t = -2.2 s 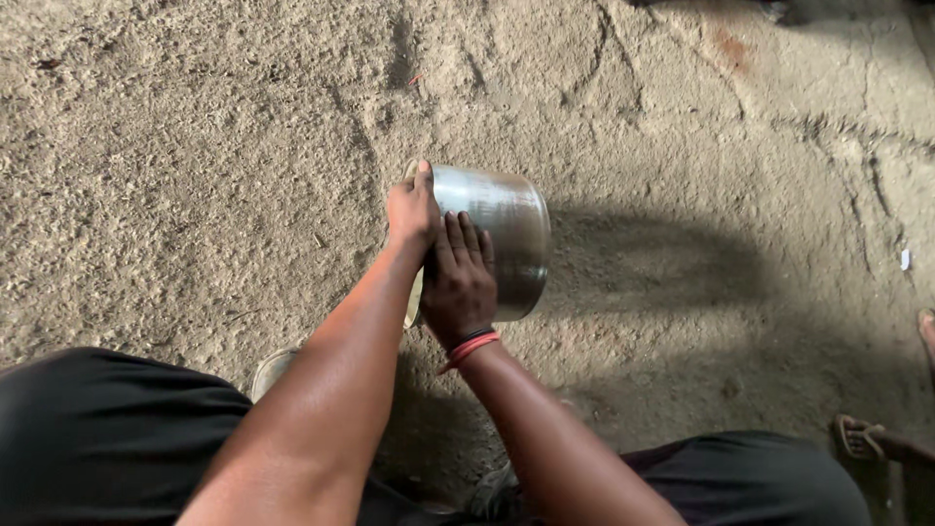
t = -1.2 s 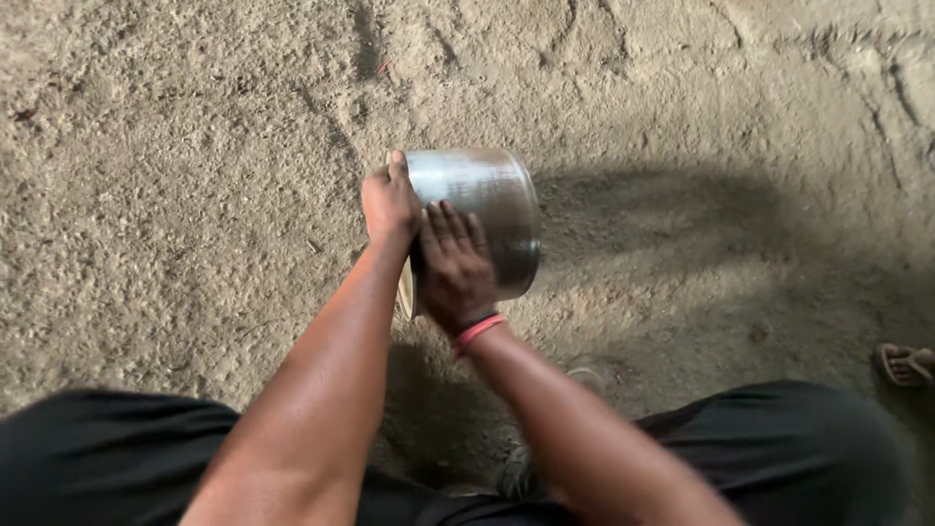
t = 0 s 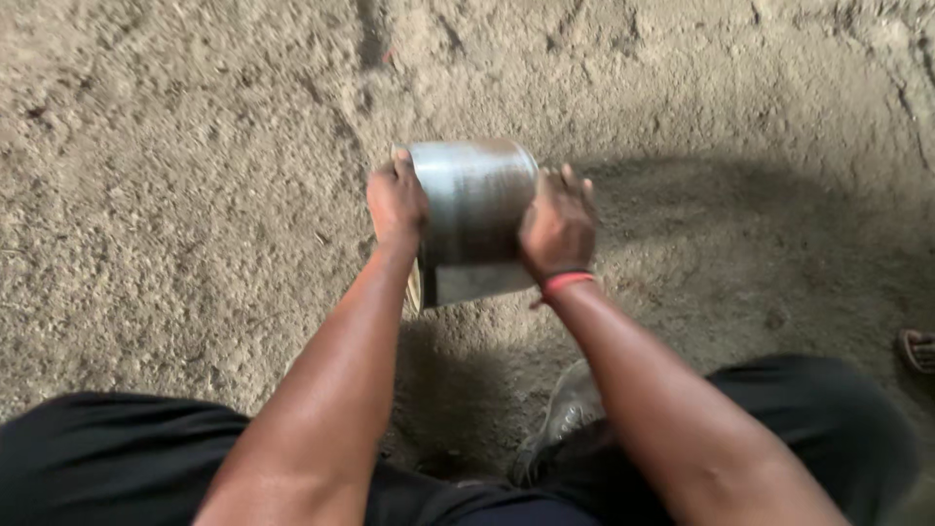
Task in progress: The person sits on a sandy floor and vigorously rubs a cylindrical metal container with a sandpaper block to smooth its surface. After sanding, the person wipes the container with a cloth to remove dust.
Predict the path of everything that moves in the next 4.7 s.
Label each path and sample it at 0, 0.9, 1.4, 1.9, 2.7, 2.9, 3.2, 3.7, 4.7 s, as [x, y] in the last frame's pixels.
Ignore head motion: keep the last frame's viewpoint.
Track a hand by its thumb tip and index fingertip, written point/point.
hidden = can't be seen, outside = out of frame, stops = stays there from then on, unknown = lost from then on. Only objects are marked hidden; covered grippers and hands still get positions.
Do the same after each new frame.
cylindrical metal container: [470, 222] [465, 223] [469, 225] [464, 224] [472, 241] [475, 245] [474, 248] [480, 256] [470, 254]
left hand: [402, 148]/[411, 179] [398, 158]/[414, 189] [395, 162]/[411, 188] [394, 162]/[413, 185] [400, 197]/[418, 218] [408, 204]/[423, 217] [410, 214]/[415, 217] [413, 215]/[421, 215] [401, 191]/[412, 221]
right hand: [541, 200]/[542, 173] [513, 197]/[513, 164] [514, 186]/[522, 158] [509, 181]/[508, 167] [508, 224]/[506, 201] [483, 236]/[478, 205] [520, 217]/[517, 193] stops

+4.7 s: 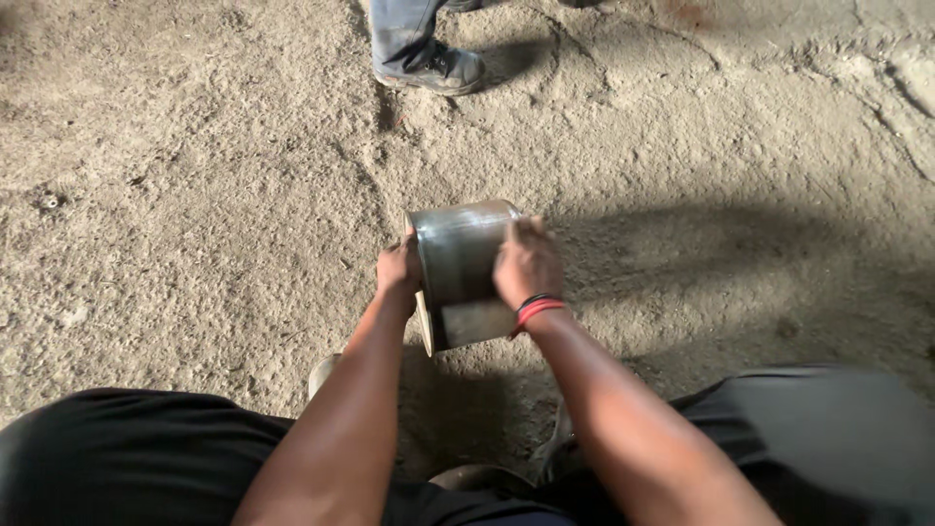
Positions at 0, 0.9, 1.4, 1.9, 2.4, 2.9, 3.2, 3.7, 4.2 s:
left hand: [411, 228]/[422, 253] [410, 223]/[427, 246] [417, 234]/[428, 248] [417, 232]/[431, 237] [412, 230]/[424, 233] [420, 241]/[426, 246] [416, 237]/[416, 246] [417, 231]/[424, 249] [412, 230]/[414, 245]
right hand: [505, 240]/[506, 222] [507, 253]/[506, 231] [505, 248]/[508, 227] [502, 255]/[512, 239] [489, 257]/[507, 236] [493, 244]/[512, 223] [484, 271]/[479, 258] [476, 260]/[481, 228] [474, 256]/[478, 224]

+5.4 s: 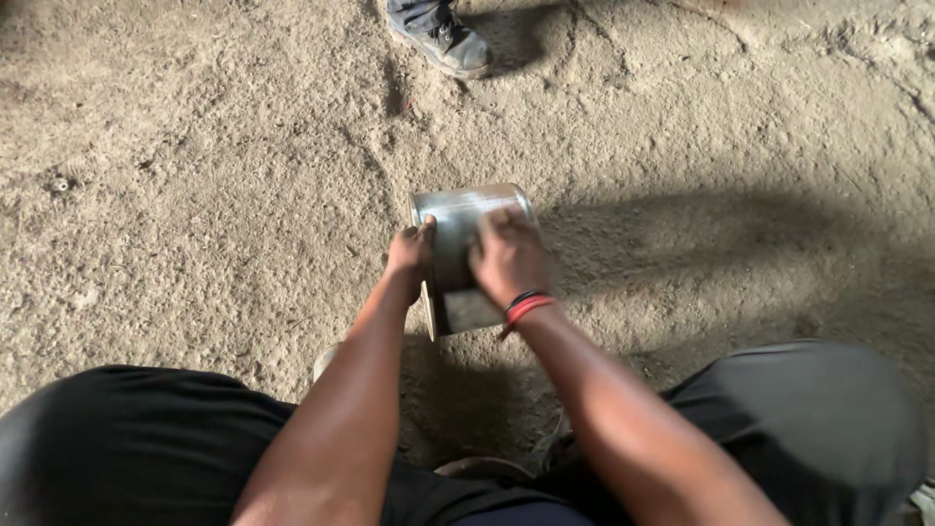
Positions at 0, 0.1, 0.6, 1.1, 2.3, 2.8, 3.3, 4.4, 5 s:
cylindrical metal container: [473, 260] [478, 257] [477, 261] [477, 259] [472, 258] [473, 252] [469, 245] [464, 243] [468, 234]
right hand: [477, 240]/[488, 218] [447, 257]/[450, 226] [456, 258]/[457, 233] [436, 263]/[450, 227] [496, 243]/[503, 231] [500, 227]/[509, 206] [500, 229]/[507, 205] [469, 247]/[479, 211] [436, 266]/[437, 226]

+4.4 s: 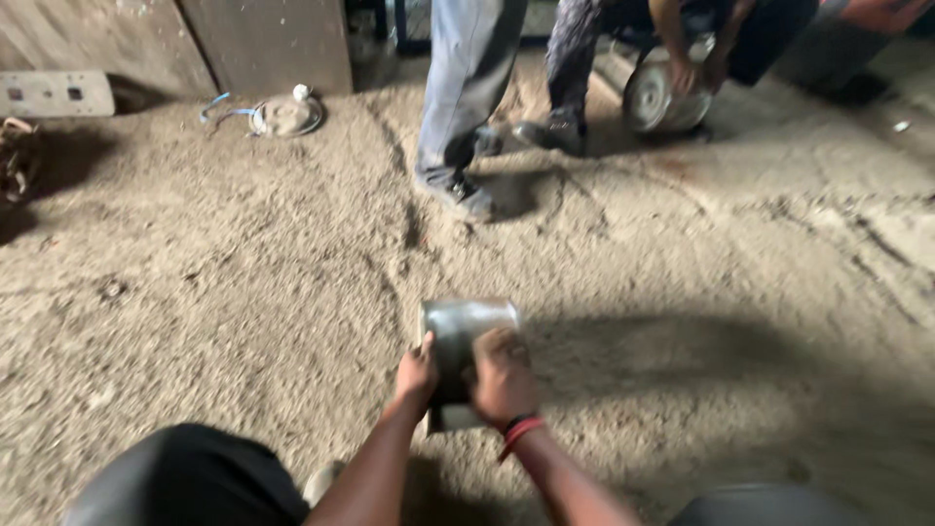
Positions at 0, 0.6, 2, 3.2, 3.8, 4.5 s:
cylindrical metal container: [470, 364] [474, 356] [480, 307] [477, 372] [473, 370] [485, 359]
left hand: [429, 335]/[429, 354] [430, 332]/[432, 348] [438, 266]/[443, 296] [427, 325]/[444, 346] [428, 326]/[442, 333] [438, 319]/[448, 341]
right hand: [475, 367]/[485, 335] [444, 383]/[448, 346] [512, 319]/[520, 294] [480, 364]/[476, 345] [504, 340]/[511, 326] [444, 388]/[446, 354]

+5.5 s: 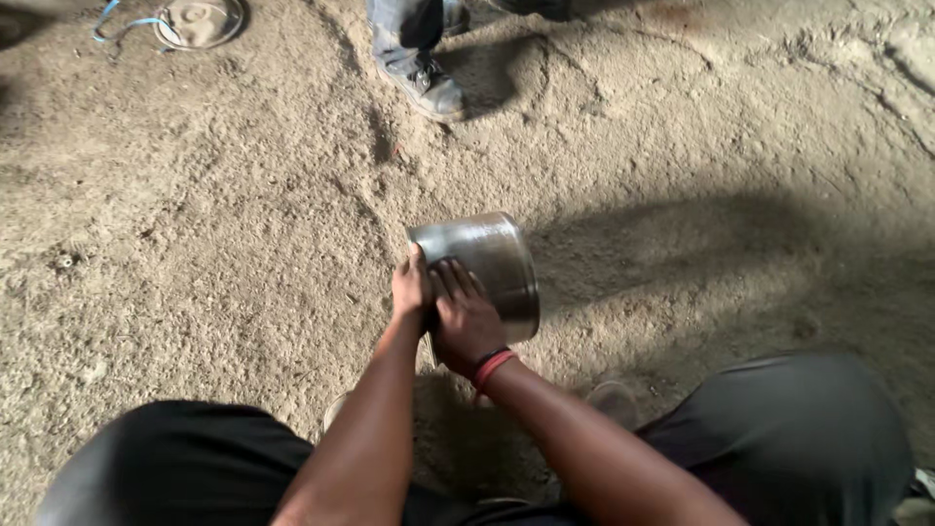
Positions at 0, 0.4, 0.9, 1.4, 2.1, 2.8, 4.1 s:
sandpaper block: hidden hidden [454, 269] [457, 268] [435, 306] [443, 278] [456, 256]
left hand: [414, 246]/[416, 261] [407, 245]/[424, 266] [408, 242]/[417, 267] [410, 243]/[429, 264] [414, 245]/[419, 267] [422, 239]/[434, 260] [433, 243]/[458, 256]
right hand: [445, 300]/[440, 292] [466, 283]/[466, 252] [460, 289]/[459, 257] [465, 287]/[461, 271] [436, 320]/[435, 297] [444, 298]/[441, 265] [463, 272]/[461, 249]

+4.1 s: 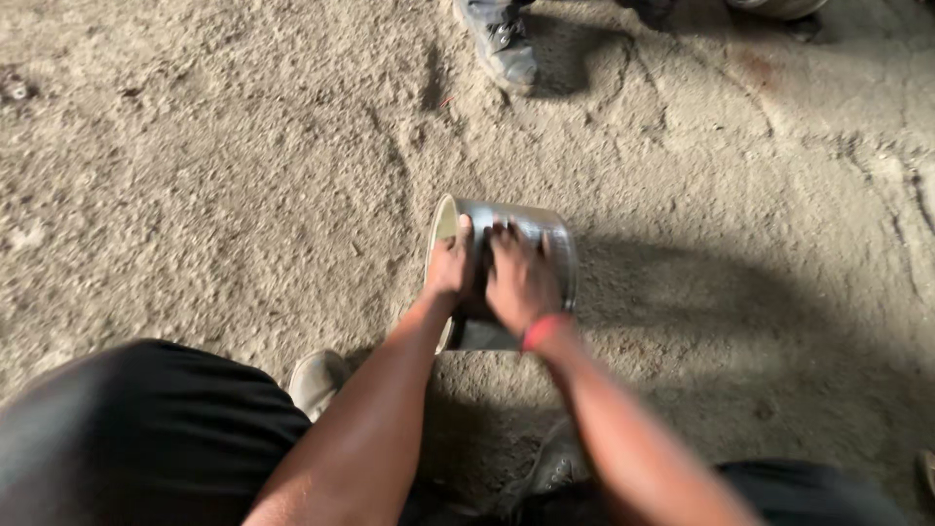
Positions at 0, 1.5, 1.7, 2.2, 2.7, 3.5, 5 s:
cylindrical metal container: [503, 273] [506, 272] [500, 265] [501, 280] [481, 264] [493, 256] [497, 265]
sandpaper block: [489, 247] hidden hidden hidden [507, 314] [520, 282] [520, 296]
left hand: [464, 221]/[479, 242] [476, 234]/[463, 247] [474, 216]/[456, 234] [479, 237]/[466, 249] [441, 195]/[424, 212] [459, 187]/[444, 207] [469, 188]/[453, 211]
right hand: [493, 267]/[496, 240] [525, 210]/[527, 209] [522, 222]/[528, 207] [535, 228]/[547, 220] [492, 329]/[517, 292] [501, 280]/[536, 246] [514, 286]/[538, 253]

